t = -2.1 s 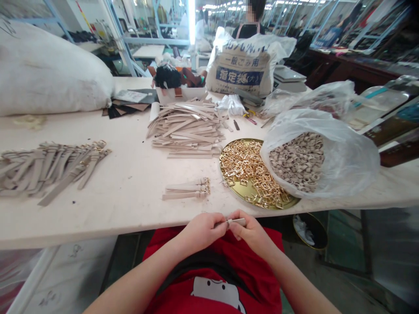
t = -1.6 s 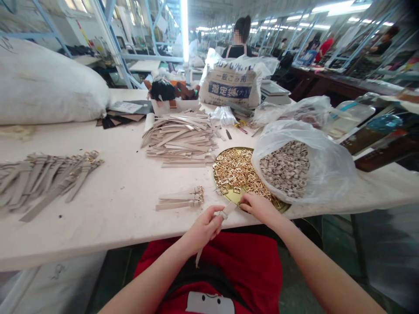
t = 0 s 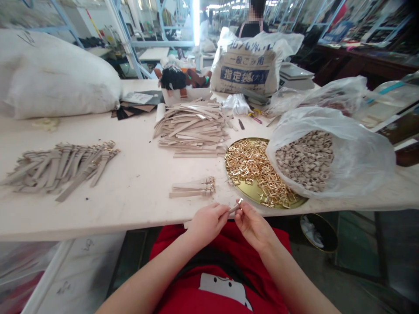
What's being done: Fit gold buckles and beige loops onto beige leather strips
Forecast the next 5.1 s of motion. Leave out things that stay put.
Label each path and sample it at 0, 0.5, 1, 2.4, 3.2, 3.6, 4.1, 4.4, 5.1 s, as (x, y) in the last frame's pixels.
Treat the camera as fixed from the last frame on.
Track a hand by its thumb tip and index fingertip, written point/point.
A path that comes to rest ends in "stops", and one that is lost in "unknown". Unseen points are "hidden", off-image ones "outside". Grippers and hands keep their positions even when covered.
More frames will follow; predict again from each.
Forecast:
beige leather strip: (230, 212) (232, 217) (228, 214) (229, 219) (234, 213) (237, 211) (234, 207) (237, 205) (229, 212)
gold buckle: (240, 202) (241, 209) (233, 209) (234, 215) (233, 213) hidden hidden hidden (226, 211)
small beige leather loop: hidden hidden hidden hidden hidden hidden (289, 168) (244, 200) (235, 215)
left hand: (228, 213)/(228, 220) (232, 217)/(233, 223) (233, 215)/(233, 221) (237, 216)/(234, 222) (236, 216)/(228, 222) (242, 212)/(240, 215) (240, 203)/(236, 213) (239, 206)/(236, 217) (231, 215)/(228, 208)
right hand: (240, 203)/(240, 201) (243, 206)/(238, 201) (239, 209)/(233, 204) (238, 211)/(236, 214) (237, 214)/(238, 216) (276, 184)/(271, 184) (287, 172)/(285, 175) (245, 203)/(243, 200) (241, 206)/(237, 214)

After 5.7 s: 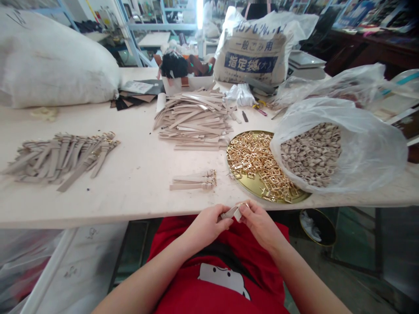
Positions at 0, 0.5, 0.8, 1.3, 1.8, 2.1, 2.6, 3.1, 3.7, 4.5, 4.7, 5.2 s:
beige leather strip: (228, 215) (229, 218) (229, 221) (227, 211) (198, 180) hidden hidden hidden hidden hidden hidden hidden
gold buckle: (243, 205) (245, 212) (244, 217) (244, 208) (209, 175) hidden hidden hidden hidden hidden hidden hidden
small bunch of buckled beige straps: (194, 181) (194, 181) (194, 181) (194, 181) (195, 183) (196, 183) (63, 152) hidden hidden hidden hidden hidden
beige leather strip: hidden hidden hidden hidden hidden hidden hidden hidden (199, 156) (220, 219) (224, 216) (222, 191)
left hand: (233, 222)/(235, 217) (233, 221)/(232, 222) (235, 222)/(233, 225) (232, 220)/(230, 208) (195, 188)/(200, 173) (195, 182)/(197, 178) (86, 149)/(76, 141) (202, 148)/(201, 141) (202, 161)/(208, 155) (234, 207)/(232, 205) (230, 200)/(225, 200) (211, 190)/(209, 188)
right hand: (240, 206)/(242, 213) (237, 212)/(240, 210) (236, 217)/(234, 219) (237, 208)/(230, 207) (225, 187)/(224, 180) (225, 195)/(224, 188) (222, 192)/(221, 189) (221, 191)/(218, 190) (226, 189)/(221, 187) (255, 188)/(254, 194) (265, 190)/(265, 190) (262, 192)/(263, 191)

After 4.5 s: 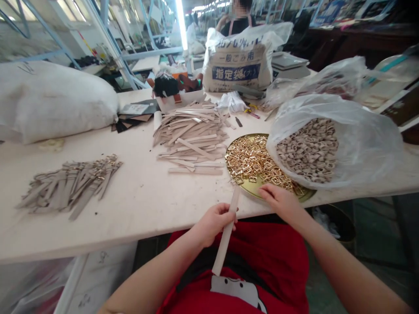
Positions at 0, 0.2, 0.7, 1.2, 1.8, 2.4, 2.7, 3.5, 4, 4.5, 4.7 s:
beige leather strip: (227, 230) (231, 226) (226, 200) (214, 202) (215, 203) (211, 200) (200, 191) (226, 228) (224, 234) (226, 233) (227, 235)
small beige leather loop: hidden hidden hidden hidden hidden hidden hidden hidden hidden (286, 177) (252, 203)
left hand: (239, 216)/(238, 214) (234, 210)/(230, 209) (215, 201)/(212, 199) (210, 211)/(211, 208) (180, 214)/(183, 210) (189, 209)/(186, 210) (192, 193)/(188, 191) (235, 216)/(239, 206) (230, 222)/(236, 215) (236, 220)/(235, 217) (237, 222)/(237, 219)
right hand: (258, 193)/(258, 200) (269, 194)/(269, 193) stops

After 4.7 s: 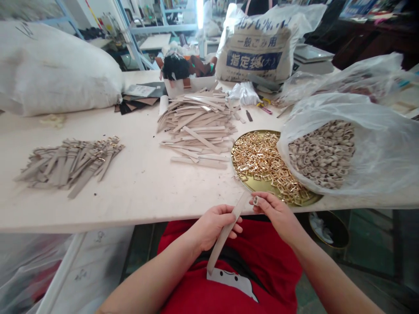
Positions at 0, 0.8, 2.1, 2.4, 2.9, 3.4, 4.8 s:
beige leather strip: (227, 229) (234, 214) (225, 207) (225, 214) (223, 221) (223, 218) (233, 211)
small beige leather loop: (256, 201) (237, 214) hidden hidden hidden hidden hidden
gold buckle: hidden hidden (246, 200) (238, 200) (232, 208) (239, 208) (236, 208)
left hand: (239, 218)/(239, 215) (233, 217)/(234, 225) (235, 194)/(236, 201) (237, 199)/(234, 207) (233, 205)/(232, 213) (236, 204)/(235, 215) (238, 212)/(239, 217)
right hand: (258, 199)/(253, 196) (241, 215)/(238, 210) (247, 197)/(246, 199) (238, 197)/(239, 197) (239, 215)/(230, 209) (238, 213)/(238, 205) (241, 208)/(238, 206)

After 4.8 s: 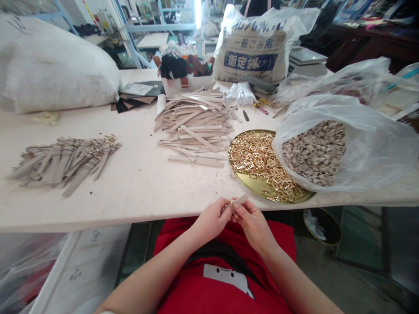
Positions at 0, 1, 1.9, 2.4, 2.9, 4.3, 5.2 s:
beige leather strip: (229, 208) (228, 214) (224, 218) (226, 220) (226, 223) (232, 212) (233, 207)
gold buckle: (232, 204) (229, 210) (226, 212) (226, 214) (230, 216) (233, 210) (232, 205)
left hand: (234, 208)/(235, 213) (239, 212)/(233, 221) (235, 215)/(228, 222) (237, 219)/(230, 227) (234, 218)/(231, 226) (236, 213)/(233, 223) (241, 210)/(236, 208)
right hand: (237, 204)/(235, 202) (237, 211)/(235, 214) (233, 215)/(230, 213) (229, 221)/(226, 221) (233, 219)/(230, 218) (238, 211)/(241, 217) (244, 208)/(240, 215)

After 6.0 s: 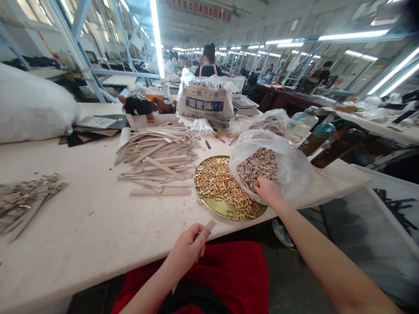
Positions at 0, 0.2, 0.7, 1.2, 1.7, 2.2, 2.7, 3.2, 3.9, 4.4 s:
beige leather strip: (200, 235) (201, 235) (205, 222) (202, 237) (197, 240) (198, 246) (196, 250) (197, 257) (197, 254) (173, 218)
gold buckle: hidden hidden hidden hidden (196, 238) (203, 244) (210, 241) (210, 250) (208, 245) (186, 217)
small beige leather loop: hidden (257, 180) (216, 215) (206, 235) (204, 242) (204, 248) (201, 248) (200, 256) (203, 252) (181, 217)
left hand: (208, 230)/(206, 239) (208, 230)/(206, 240) (206, 224)/(209, 231) (202, 239)/(205, 245) (199, 243)/(197, 235) (200, 248)/(197, 248) (202, 259)/(201, 248) (202, 257)/(201, 260) (202, 256)/(201, 251) (176, 207)/(175, 208)
right hand: (256, 185)/(256, 187) (256, 184)/(256, 181) (209, 224)/(216, 223) (205, 237)/(205, 233) (212, 229)/(205, 238) (204, 245)/(200, 249) (203, 242)/(205, 238) (204, 252)/(204, 253) (206, 246)/(201, 242) (197, 218)/(195, 214)

